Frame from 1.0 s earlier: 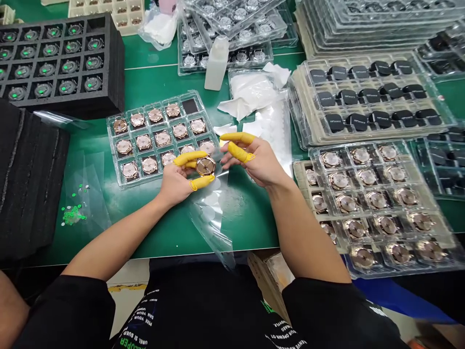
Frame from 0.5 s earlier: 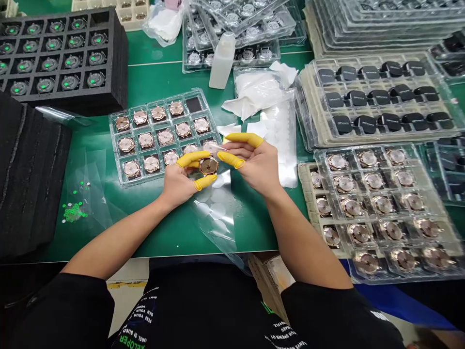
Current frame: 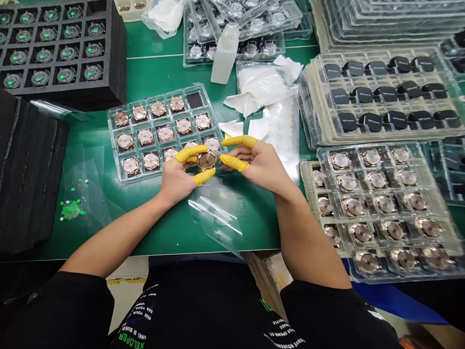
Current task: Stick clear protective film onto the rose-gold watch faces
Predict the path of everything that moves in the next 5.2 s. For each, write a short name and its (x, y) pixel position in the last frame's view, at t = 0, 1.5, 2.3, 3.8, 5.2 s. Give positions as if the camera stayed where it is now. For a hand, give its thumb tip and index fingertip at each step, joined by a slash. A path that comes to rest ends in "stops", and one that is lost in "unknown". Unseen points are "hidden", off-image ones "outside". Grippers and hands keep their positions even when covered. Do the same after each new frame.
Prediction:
rose-gold watch case: (207, 160) (211, 170) (212, 169) (212, 100) (194, 99)
rose-gold watch case: (177, 104) (177, 104) (177, 104) (177, 104) (213, 172)
clear sheet of round protective films: (216, 213) (206, 210) stops
left hand: (213, 173)/(207, 150) (217, 184)/(216, 159) (217, 182)/(215, 159) (218, 179)/(217, 156) (219, 187)/(218, 161)
right hand: (220, 160)/(221, 149) (213, 168)/(215, 166) (239, 135)/(239, 152) (207, 97)/(212, 94) (207, 174)/(215, 153)

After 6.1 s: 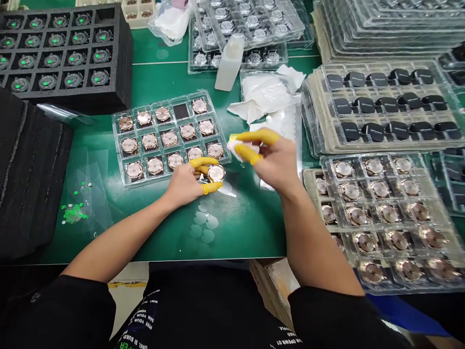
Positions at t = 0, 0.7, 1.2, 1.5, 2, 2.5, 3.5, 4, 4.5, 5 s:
rose-gold watch case: (216, 174) (215, 172) (214, 172) (215, 173) (218, 173) (217, 176) (217, 175) (220, 180) (222, 186) (225, 190)
clear sheet of round protective films: (208, 215) (209, 215) (207, 216) (208, 217) (210, 216) (212, 219) (215, 221) stops
small white wiping cloth: (239, 147) (240, 173) (233, 170) (238, 172) (251, 156) (247, 159) hidden hidden hidden hidden
left hand: (220, 186)/(218, 164) (220, 185)/(217, 164) (221, 186)/(218, 164) (220, 185)/(218, 164) (222, 187)/(218, 165) (220, 184)/(219, 165) (219, 183)/(215, 165) (225, 193)/(225, 171) (223, 193)/(228, 178) (223, 199)/(228, 184)
right hand: (232, 147)/(231, 142) (222, 171)/(218, 169) (220, 169)/(220, 168) (218, 171)/(218, 169) (232, 153)/(234, 151) (224, 172)/(229, 148) (224, 171)/(226, 146) (229, 165)/(230, 145) (232, 166)/(230, 161) (229, 171)/(234, 171)

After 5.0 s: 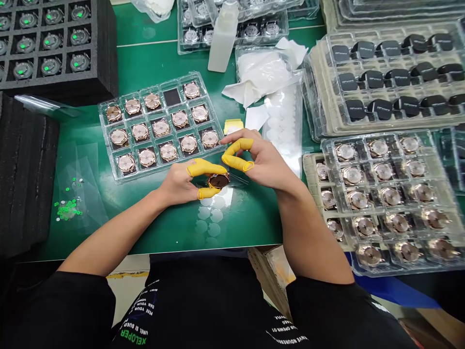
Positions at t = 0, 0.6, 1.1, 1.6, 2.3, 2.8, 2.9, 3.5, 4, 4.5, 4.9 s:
rose-gold watch case: (219, 180) (211, 164) (210, 165) (211, 165) (211, 163) (210, 163) (210, 164) (209, 161) (225, 115) (173, 102) (172, 100)
clear sheet of round protective films: (213, 212) (212, 209) (212, 210) (212, 209) (212, 207) (207, 208) (207, 209) (205, 208) stops
left hand: (218, 189)/(222, 173) (215, 179)/(214, 154) (215, 180)/(215, 154) (216, 180)/(215, 155) (215, 178)/(213, 154) (217, 178)/(213, 153) (217, 178)/(213, 154) (215, 178)/(212, 152) (219, 176)/(216, 151) (218, 167)/(219, 167) (217, 170)/(217, 169)
right hand: (222, 159)/(227, 159) (211, 163)/(215, 161) (211, 163)/(214, 163) (211, 161)/(214, 162) (225, 144)/(229, 133) (207, 162)/(209, 165) (210, 157)/(215, 167) (211, 169)/(215, 163) (217, 113)/(223, 109) (164, 96)/(163, 93) (150, 103)/(152, 92)

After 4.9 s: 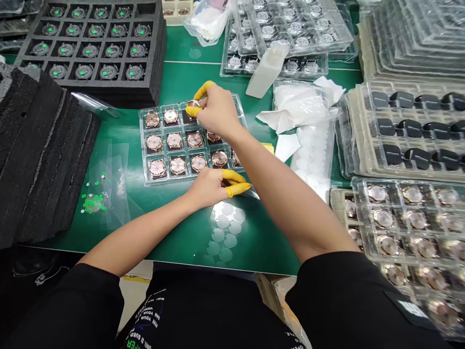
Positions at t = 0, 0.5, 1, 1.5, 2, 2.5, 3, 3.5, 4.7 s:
rose-gold watch case: (193, 109) (244, 179) (239, 179) (240, 179) (237, 179) (234, 180) (234, 180) (234, 180) (239, 175)
clear sheet of round protective films: (227, 225) (229, 226) (231, 222) (229, 221) (227, 223) (228, 223) (228, 224) (230, 223) (238, 224)
small white wiping cloth: hidden hidden (279, 159) (276, 173) (259, 182) (258, 182) (259, 181) (260, 184) (280, 169)
left hand: (249, 189)/(246, 187) (250, 197)/(245, 168) (245, 198)/(243, 171) (243, 195)/(243, 170) (242, 194)/(242, 170) (242, 196)/(243, 172) (242, 197)/(243, 172) (242, 199)/(243, 172) (246, 192)/(240, 165)
right hand: (189, 114)/(193, 104) (238, 180)/(241, 162) (253, 164)/(258, 152) (260, 165)/(261, 163) (245, 177)/(244, 177) (243, 176)/(242, 176) (244, 177)/(243, 175) (243, 180)/(242, 177) (257, 181)/(255, 181)

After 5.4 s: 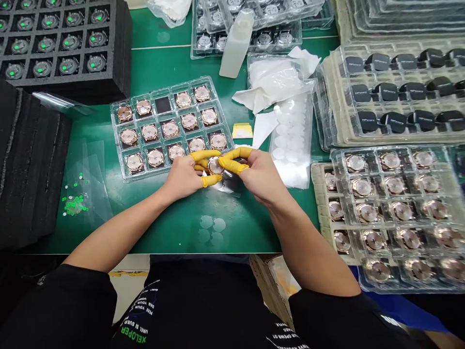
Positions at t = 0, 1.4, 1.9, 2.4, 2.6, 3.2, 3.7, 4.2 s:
right hand: (219, 165)/(221, 163) (252, 132)/(247, 140) (205, 172)/(213, 163) (222, 150)/(224, 166) (212, 165)/(217, 164) (218, 165)/(215, 164) (214, 168)/(217, 162) (205, 169)/(216, 163)

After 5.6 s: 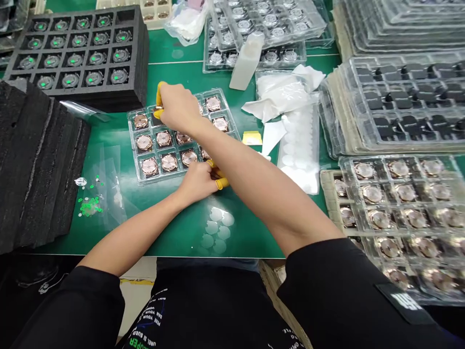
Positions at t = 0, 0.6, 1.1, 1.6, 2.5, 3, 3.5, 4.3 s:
rose-gold watch case: (158, 112) (231, 172) (232, 166) (229, 168) (226, 168) (228, 164) (230, 166) (234, 172)
clear sheet of round protective films: (217, 223) (224, 217) (226, 213) (223, 214) (223, 213) (227, 210) (230, 215) (232, 219)
small white wiping cloth: (263, 156) (263, 156) (259, 159) (245, 171) (242, 171) (260, 154) (262, 163) hidden
left hand: (225, 181)/(224, 178) (236, 187)/(232, 162) (235, 182)/(230, 159) (230, 183)/(230, 160) (232, 185)/(232, 161) (234, 181)/(229, 156) (235, 181)/(230, 156) (235, 185)/(236, 162)
right hand: (163, 114)/(159, 101) (226, 173)/(231, 155) (256, 149)/(258, 148) (231, 168)/(228, 164) (232, 168)/(230, 167) (246, 154)/(247, 154) (243, 163)/(237, 149) (241, 169)/(239, 171)

